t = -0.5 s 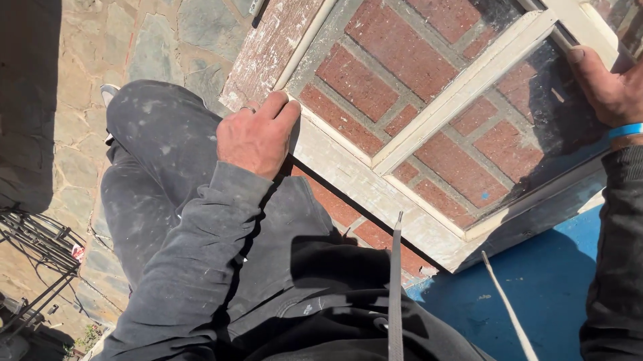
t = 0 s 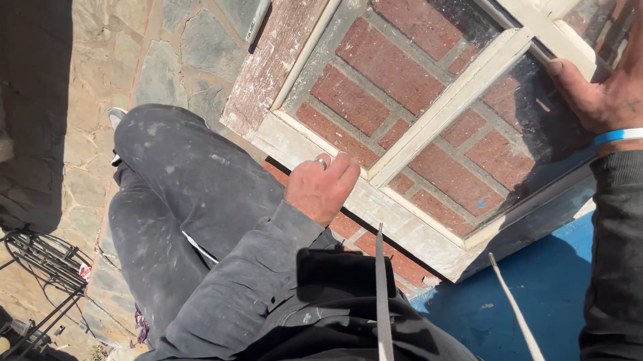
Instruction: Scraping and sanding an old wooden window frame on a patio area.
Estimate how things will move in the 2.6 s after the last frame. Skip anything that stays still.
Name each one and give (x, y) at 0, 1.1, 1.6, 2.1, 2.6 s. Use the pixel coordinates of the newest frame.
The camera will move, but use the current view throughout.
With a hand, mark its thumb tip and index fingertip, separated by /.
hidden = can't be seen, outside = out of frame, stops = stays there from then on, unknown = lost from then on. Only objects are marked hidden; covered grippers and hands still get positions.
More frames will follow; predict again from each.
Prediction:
small piece of sandpaper: (354, 170) (359, 171) (298, 133) (346, 164) (338, 163)
left hand: (332, 170)/(336, 158) (342, 175)/(347, 163) (315, 166)/(312, 143) (330, 170)/(335, 154) (322, 165)/(330, 149)
right hand: (554, 73)/(612, 17) (556, 74)/(618, 20) (560, 81)/(606, 35) (564, 76)/(609, 45) (552, 83)/(579, 61)

